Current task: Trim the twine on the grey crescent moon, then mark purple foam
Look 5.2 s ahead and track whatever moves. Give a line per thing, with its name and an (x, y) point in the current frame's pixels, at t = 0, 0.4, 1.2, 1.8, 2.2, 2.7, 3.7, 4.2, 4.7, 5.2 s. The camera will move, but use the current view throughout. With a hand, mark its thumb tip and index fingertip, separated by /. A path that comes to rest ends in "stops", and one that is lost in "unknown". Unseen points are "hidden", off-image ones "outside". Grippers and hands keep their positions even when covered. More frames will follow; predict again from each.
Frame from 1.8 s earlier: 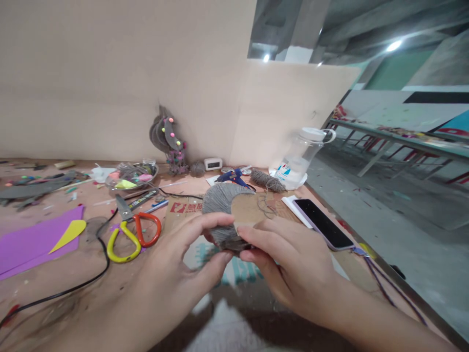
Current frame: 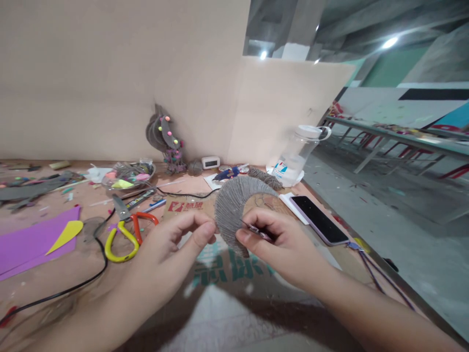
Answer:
grey twine-wrapped crescent moon: (229, 206) (230, 207) (232, 211) (230, 214) (229, 214) (226, 211) (219, 205) stops
small thread snips: (255, 230) (255, 228) (254, 228) (253, 223) (252, 223) (252, 228) (237, 237) stops
left hand: (211, 225)/(210, 240) (207, 212)/(207, 207) (219, 235)/(222, 254) (231, 256)/(225, 259) (228, 253)/(227, 260) (225, 253)/(228, 235) (220, 247)/(227, 222) (220, 246)/(228, 221) (220, 248)/(230, 222) (219, 252)/(229, 223)
right hand: (237, 234)/(247, 245) (237, 230)/(247, 240) (237, 229)/(253, 245) (235, 227)/(256, 243) (236, 227)/(253, 244) (235, 232)/(244, 243) (240, 246)/(239, 237) (241, 244)/(239, 236) (241, 246)/(239, 236) (241, 248)/(240, 240)

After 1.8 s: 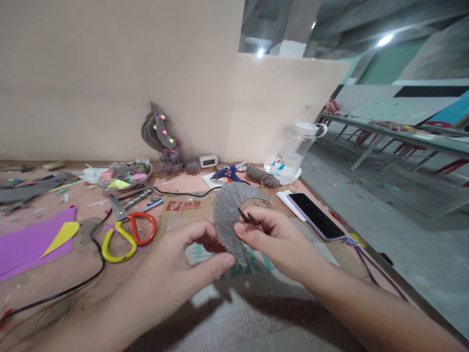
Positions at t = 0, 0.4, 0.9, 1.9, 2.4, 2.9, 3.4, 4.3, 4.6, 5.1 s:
grey twine-wrapped crescent moon: (227, 211) (226, 212) (223, 209) (216, 203) (217, 204) (215, 203) (216, 202) (218, 205) stops
small thread snips: (250, 220) (248, 220) (249, 225) (234, 234) (234, 234) (234, 236) (234, 237) (233, 238) (232, 237) (258, 226)
left hand: (228, 254)/(222, 256) (225, 250)/(225, 258) (222, 250)/(225, 232) (217, 245)/(224, 219) (218, 244)/(225, 219) (218, 246)/(226, 220) (216, 249)/(225, 221) (220, 246)/(229, 222) (218, 248)/(227, 224) (216, 245)/(220, 209)
right hand: (232, 224)/(253, 240) (233, 225)/(250, 241) (231, 230)/(241, 240) (237, 244)/(236, 234) (238, 241)/(236, 233) (238, 244)/(236, 233) (238, 245)/(237, 237) (236, 246)/(234, 233) (236, 244)/(234, 236) (235, 229)/(241, 235)

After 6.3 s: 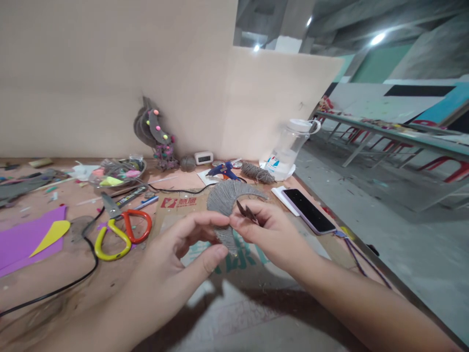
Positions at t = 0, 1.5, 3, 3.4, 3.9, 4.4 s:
grey twine-wrapped crescent moon: (221, 202) (206, 252) (208, 252) (209, 255) (209, 256) (211, 248)
small thread snips: (248, 213) (237, 219) (235, 219) (232, 223) (232, 224) (256, 220)
left hand: (220, 245)/(223, 222) (212, 222)/(216, 225) (212, 226)/(217, 230) (211, 230)/(215, 234) (211, 233)/(216, 234) (211, 227)/(214, 231)
right hand: (228, 218)/(240, 233) (239, 228)/(232, 208) (237, 226)/(231, 212) (237, 230)/(230, 213) (236, 233)/(230, 218) (233, 227)/(238, 217)

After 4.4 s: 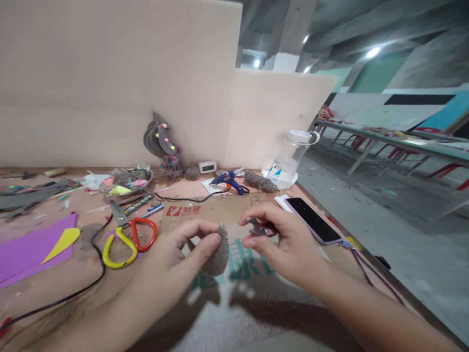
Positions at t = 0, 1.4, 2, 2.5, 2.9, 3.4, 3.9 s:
grey twine-wrapped crescent moon: (217, 256) (216, 220) (199, 211) (199, 215) (195, 206) (193, 209) (162, 231)
small thread snips: (259, 229) (255, 203) (254, 213) (248, 229) (278, 223) (240, 210) (233, 212)
left hand: (217, 235)/(219, 240) (207, 216)/(203, 223) (213, 220)/(210, 234) (207, 222)/(202, 249) (200, 218)/(201, 241) (197, 216)/(197, 218) (163, 225)/(169, 220)
right hand: (238, 236)/(242, 226) (237, 210)/(243, 219) (233, 222)/(236, 233) (229, 234)/(235, 246) (249, 226)/(245, 218) (231, 211)/(232, 217) (225, 215)/(223, 226)

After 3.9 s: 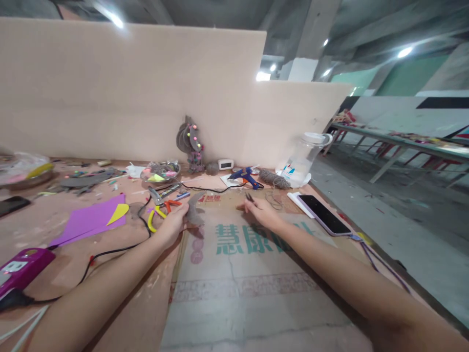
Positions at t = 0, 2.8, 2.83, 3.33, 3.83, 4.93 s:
grey twine-wrapped crescent moon: (193, 210) (194, 217) (195, 216) (206, 213) (215, 187) (214, 232)
small thread snips: (251, 199) (287, 227) (285, 226) (251, 217) stops
left hand: (195, 205)/(198, 203) (195, 207)/(195, 212) (195, 207)/(195, 212) (204, 200)/(205, 208) (214, 177)/(210, 180) unknown
right hand: (245, 201)/(241, 211) (284, 231)/(292, 249) (282, 229)/(289, 247) (251, 219)/(249, 215) (251, 216)/(250, 215) (250, 214)/(248, 214)

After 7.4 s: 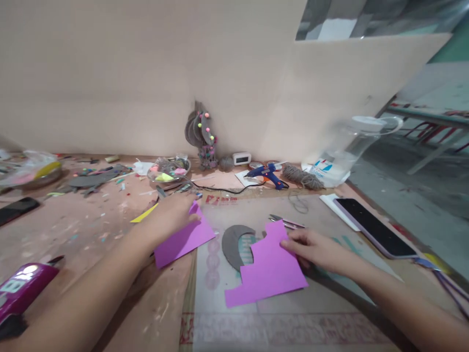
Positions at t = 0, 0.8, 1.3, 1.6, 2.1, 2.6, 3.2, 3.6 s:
small thread snips: (286, 222) (289, 214) (288, 212) (289, 213) (301, 218) stops
notched purple foam sheet: (270, 269) (259, 254) (259, 254) (259, 254) (265, 248) (297, 251) (302, 248) (303, 248)
clear ballpoint pen: (194, 197) (194, 197) (191, 197) (180, 191) (334, 240) (336, 249) (320, 255) (321, 257)
right hand: (278, 243)/(296, 259) (293, 216)/(292, 214) (291, 215)/(291, 213) (293, 214)/(291, 207) (368, 193)/(358, 221) (375, 197)/(384, 227) (346, 206)/(360, 232) (351, 201)/(361, 231)

